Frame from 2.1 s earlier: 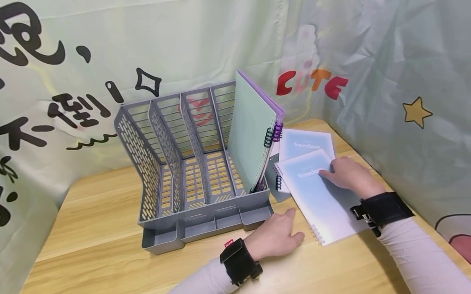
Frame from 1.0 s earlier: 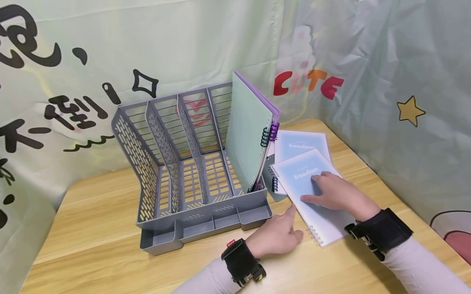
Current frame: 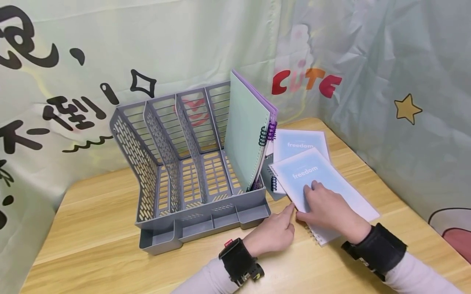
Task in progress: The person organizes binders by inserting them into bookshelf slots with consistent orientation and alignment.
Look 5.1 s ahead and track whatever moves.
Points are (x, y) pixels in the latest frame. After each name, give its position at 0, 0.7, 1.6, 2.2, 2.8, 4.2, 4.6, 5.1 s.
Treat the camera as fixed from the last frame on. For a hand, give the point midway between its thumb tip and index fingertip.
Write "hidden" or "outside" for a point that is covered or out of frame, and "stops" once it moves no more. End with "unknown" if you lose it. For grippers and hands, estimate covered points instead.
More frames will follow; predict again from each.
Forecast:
light blue binder with white rings: (319, 194) (319, 194) (319, 194) (318, 195) (317, 191) (308, 174) (311, 172) (317, 177)
left hand: (298, 212) (288, 217) (201, 195) (141, 174) (147, 182) stops
right hand: (306, 205) (305, 206) (305, 206) (303, 205) (301, 202) (307, 181) (312, 176) (312, 179)

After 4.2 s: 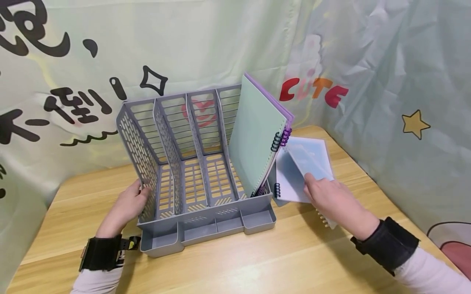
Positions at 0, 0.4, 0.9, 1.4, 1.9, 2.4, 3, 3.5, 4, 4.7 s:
light blue binder with white rings: (315, 181) (319, 179) (323, 185) (329, 190) (333, 179) (336, 165) (344, 156) (346, 154) (351, 150) (355, 144)
right hand: (314, 188) (319, 184) (319, 187) (321, 192) (337, 177) (349, 170) (364, 164) (370, 161) (376, 158) (384, 153)

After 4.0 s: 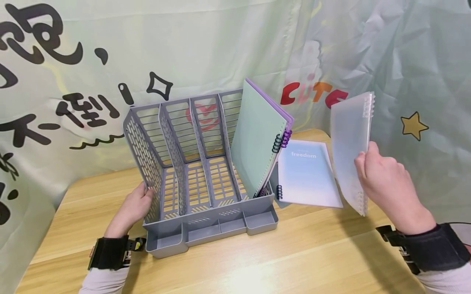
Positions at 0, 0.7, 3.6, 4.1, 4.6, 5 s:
light blue binder with white rings: (350, 151) (354, 145) (372, 114) (347, 123) (311, 136) (279, 142)
right hand: (374, 159) (382, 153) (429, 158) (392, 161) (344, 163) (311, 159)

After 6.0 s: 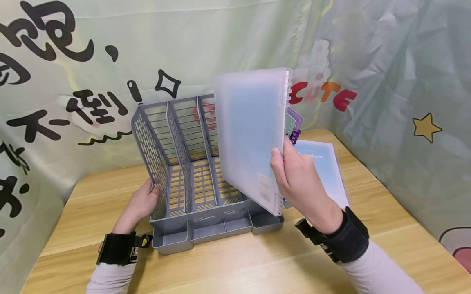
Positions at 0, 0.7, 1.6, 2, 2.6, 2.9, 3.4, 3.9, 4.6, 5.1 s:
light blue binder with white rings: (251, 137) (236, 136) (230, 136) (228, 137) (227, 140) (227, 140) (229, 144) (232, 144) stops
right hand: (277, 148) (260, 147) (250, 148) (247, 149) (240, 152) (240, 153) (242, 157) (245, 158) (245, 162) (245, 163)

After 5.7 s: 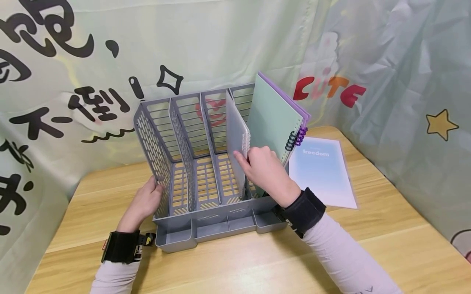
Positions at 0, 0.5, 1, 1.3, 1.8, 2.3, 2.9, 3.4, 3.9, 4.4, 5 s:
right hand: (247, 162) (247, 166) (248, 170) (251, 172) (256, 173) (264, 173) (277, 171) (287, 171) (292, 183) (299, 184) (303, 169)

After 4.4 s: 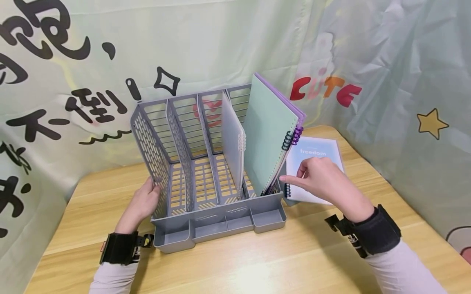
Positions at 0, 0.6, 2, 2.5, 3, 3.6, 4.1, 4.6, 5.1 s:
light blue binder with black rings: (314, 156) (314, 156) (314, 156) (314, 156) (311, 169) (312, 169) (313, 169) (319, 168) (324, 168)
right hand: (296, 184) (300, 168) (296, 166) (295, 168) (296, 166) (296, 166) (295, 167) (299, 167) (305, 166)

